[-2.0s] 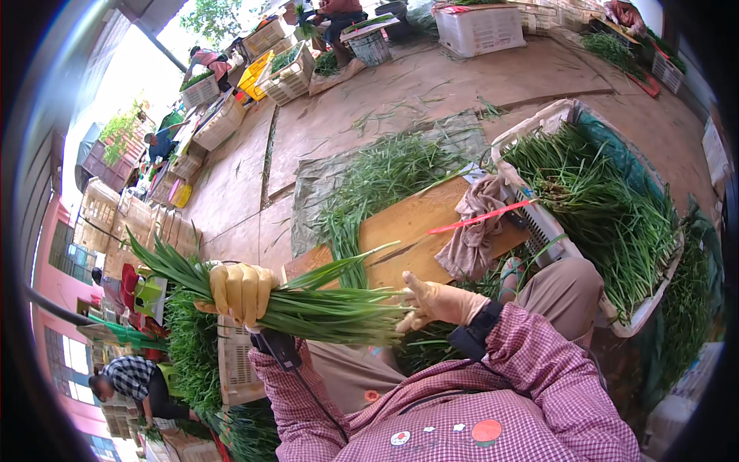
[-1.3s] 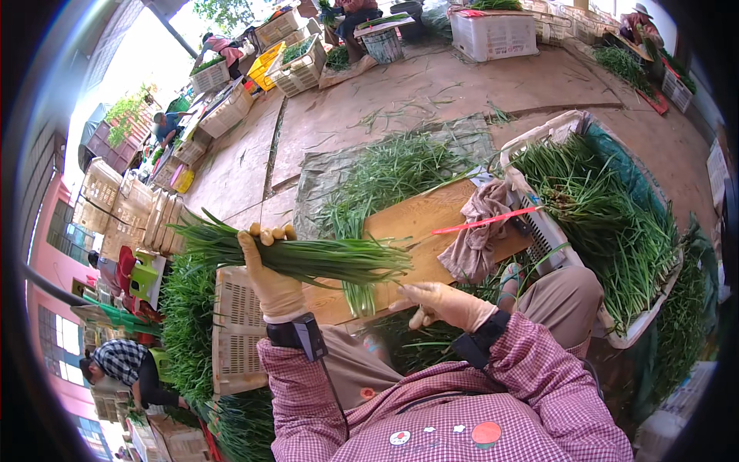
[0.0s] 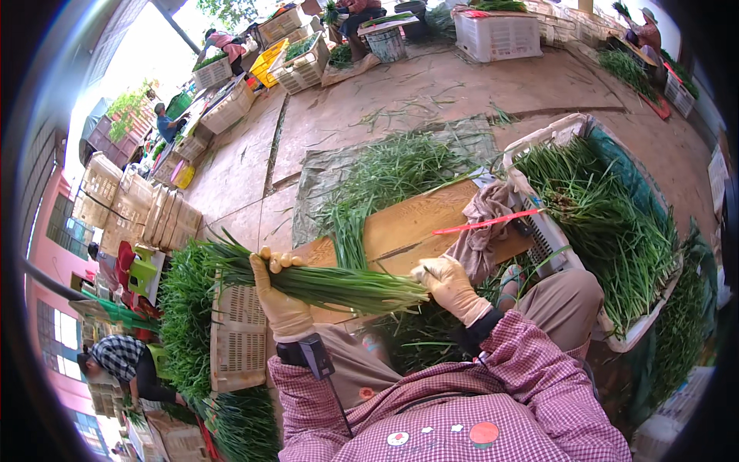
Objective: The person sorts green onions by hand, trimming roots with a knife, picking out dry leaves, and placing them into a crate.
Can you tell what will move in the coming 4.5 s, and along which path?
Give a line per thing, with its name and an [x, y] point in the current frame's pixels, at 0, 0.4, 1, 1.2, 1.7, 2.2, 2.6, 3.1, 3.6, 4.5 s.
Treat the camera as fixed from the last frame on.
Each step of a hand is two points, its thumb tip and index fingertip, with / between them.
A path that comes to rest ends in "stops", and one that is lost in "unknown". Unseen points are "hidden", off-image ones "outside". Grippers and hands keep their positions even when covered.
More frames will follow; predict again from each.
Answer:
bunch of green onions: [321, 284] [319, 282] [314, 271] [322, 268] [326, 260] [322, 268] [320, 268] [317, 268] [337, 272] [333, 288]
left hand: [252, 260]/[266, 255] [257, 256]/[271, 252] [240, 262]/[253, 255] [245, 259]/[258, 253] [247, 255]/[259, 248] [251, 260]/[263, 254] [264, 256]/[277, 248] [254, 251]/[267, 245] [266, 264]/[275, 262] [275, 249]/[291, 247]
right hand: [422, 279]/[421, 277] [404, 270]/[405, 257] [423, 304]/[428, 305] [402, 289]/[399, 309] [378, 314]/[384, 287] [435, 333]/[439, 332] [378, 291]/[370, 307] [457, 304]/[464, 299] [430, 280]/[422, 269] [438, 280]/[439, 259]

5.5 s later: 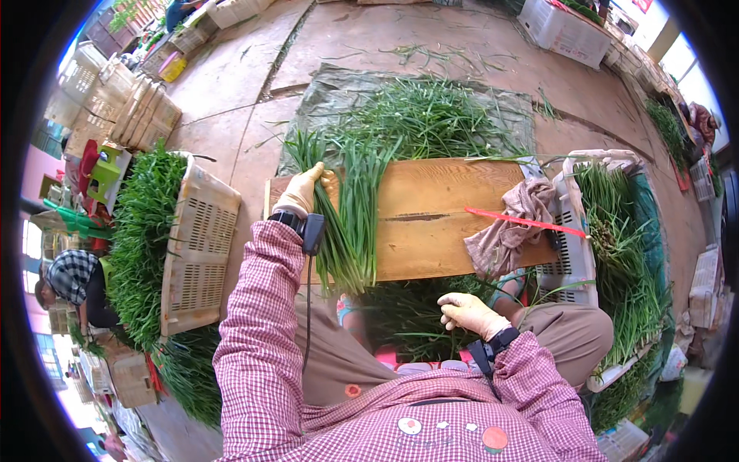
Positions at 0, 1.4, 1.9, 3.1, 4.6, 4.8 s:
bunch of green onions: hidden hidden hidden [625, 229] [609, 249] [610, 250]
single green onion stalk: hidden [500, 276] [385, 204] hidden hidden hidden
left hand: [322, 160]/[330, 172] [465, 303]/[468, 267] [325, 214]/[294, 209] [356, 233]/[308, 210] [594, 257]/[605, 237] [593, 254]/[603, 236]
right hand: [445, 308]/[440, 304] [540, 279]/[533, 284] [388, 250]/[383, 260] [610, 246]/[623, 213] [605, 267]/[612, 244] [605, 268]/[613, 244]

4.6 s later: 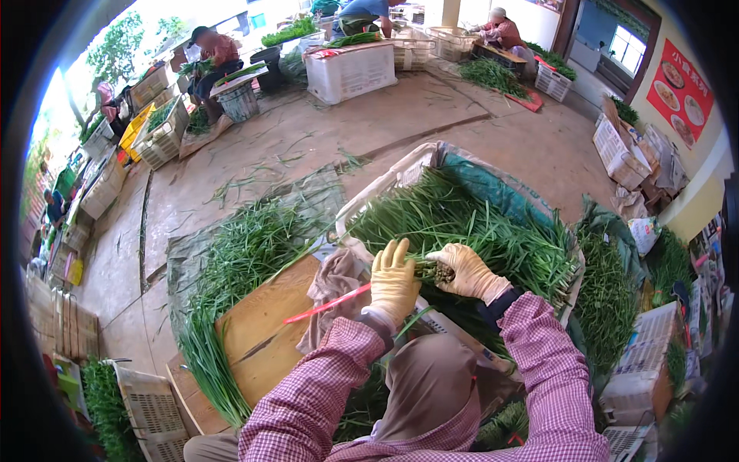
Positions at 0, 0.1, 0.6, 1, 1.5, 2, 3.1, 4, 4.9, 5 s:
bunch of green onions: [427, 266] [429, 265] [434, 270] [434, 275] [457, 265] [551, 180] [235, 393] [224, 347] [230, 370] [229, 371]
left hand: [417, 284]/[413, 260] [416, 281]/[412, 259] [423, 278]/[428, 268] [417, 280]/[421, 260] [419, 288]/[427, 277] [425, 292]/[434, 268] [226, 369]/[253, 348] [243, 383]/[261, 368] [244, 367]/[239, 344] [235, 364]/[232, 342]
right hand: [438, 282]/[429, 257] [438, 283]/[429, 257] [431, 285]/[433, 262] [431, 292]/[429, 274] [451, 277]/[453, 264] [581, 147]/[580, 136] outside/[256, 436] [222, 347]/[216, 338] [226, 384]/[201, 351] [224, 384]/[197, 348]

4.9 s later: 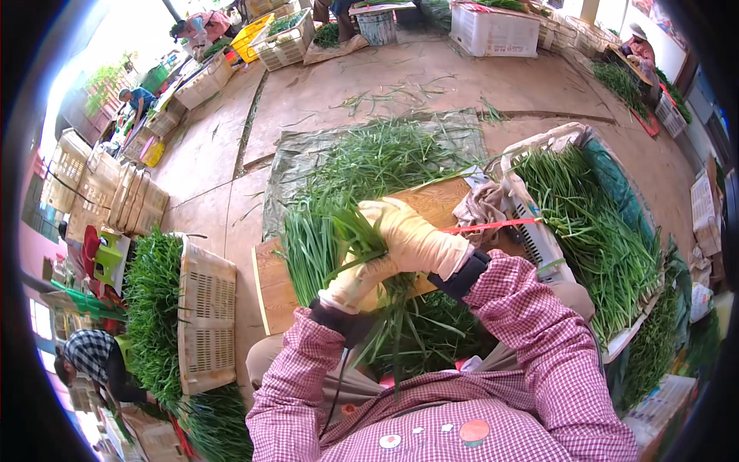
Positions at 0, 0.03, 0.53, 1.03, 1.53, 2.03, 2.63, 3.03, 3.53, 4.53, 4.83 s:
bunch of green onions: [379, 260] [378, 260] [345, 261] [333, 263] [274, 255] [326, 274] [307, 277] [272, 291] [320, 311] [288, 266] [289, 265]
left hand: [391, 261]/[390, 237] [383, 256]/[381, 233] [341, 243]/[344, 235] [332, 244]/[334, 238] [244, 213]/[263, 224] [308, 225]/[326, 239] [266, 224]/[287, 243] [238, 250]/[266, 274] [286, 287]/[310, 313] [222, 249]/[232, 251] [221, 254]/[234, 251]
right hand: [367, 274]/[352, 231] [364, 274]/[349, 226] [348, 312]/[369, 238] [377, 297]/[391, 250] [406, 333]/[415, 323] [369, 298]/[363, 232] [400, 325]/[392, 279] [428, 334]/[434, 316] [372, 301]/[330, 326] [449, 320]/[436, 324] [416, 339]/[416, 306]

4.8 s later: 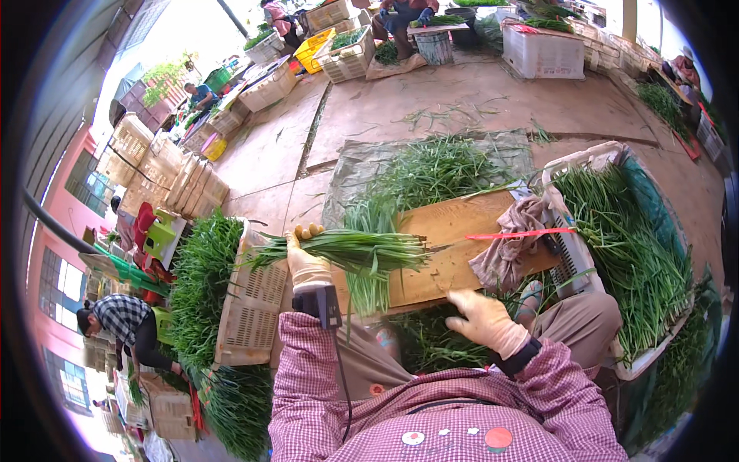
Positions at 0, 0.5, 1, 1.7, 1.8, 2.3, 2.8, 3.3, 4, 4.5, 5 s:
bunch of green onions: [344, 249] [349, 282] [343, 288] [327, 319] [328, 322] [339, 325] [335, 309] [350, 305] [358, 285] [342, 277] [347, 285]
left hand: [284, 233]/[297, 231] [291, 259]/[301, 257] [270, 282]/[281, 277] [251, 314]/[264, 309] [250, 316]/[264, 312] [275, 302]/[291, 304] [260, 291]/[275, 290] [276, 280]/[289, 286] [325, 248]/[343, 268] [272, 251]/[291, 257] [270, 269]/[288, 268]
right hand: [449, 326]/[454, 297] [426, 284]/[421, 282] [436, 299]/[437, 281] [461, 324]/[470, 316] [449, 309]/[456, 292] [434, 321]/[434, 314] [451, 320]/[449, 302] [431, 312]/[425, 306] [408, 339]/[404, 304] [452, 332]/[449, 320] [442, 303]/[435, 301]

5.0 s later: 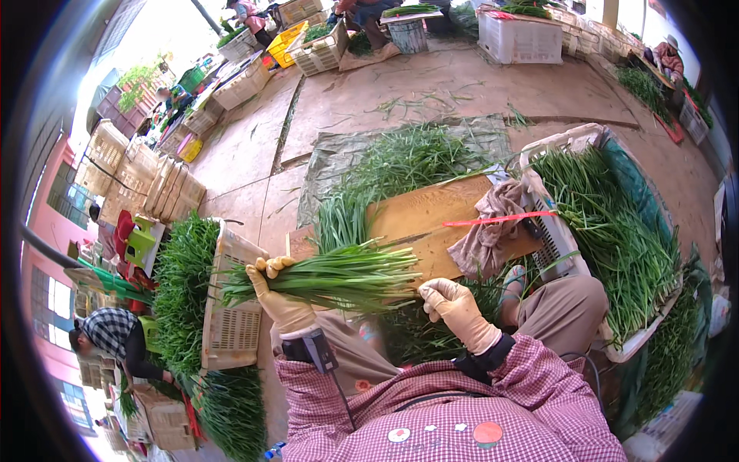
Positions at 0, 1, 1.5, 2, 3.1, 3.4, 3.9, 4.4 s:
bunch of green onions: [323, 281] [333, 293] [332, 295] [338, 295] [361, 289] [379, 275] [380, 272] [398, 248]
left hand: [245, 270]/[262, 267] [251, 281]/[263, 279] [247, 286]/[255, 285] [254, 277]/[262, 283] [307, 228]/[321, 248] [347, 204]/[359, 212] [352, 208]/[364, 217] [334, 226]/[352, 235]
right hand: [422, 294]/[415, 292] [437, 298]/[435, 304] [422, 297]/[419, 289] [446, 291]/[445, 289] [415, 274]/[390, 261] [429, 288]/[389, 311] [422, 324]/[387, 328] [431, 309]/[426, 304]

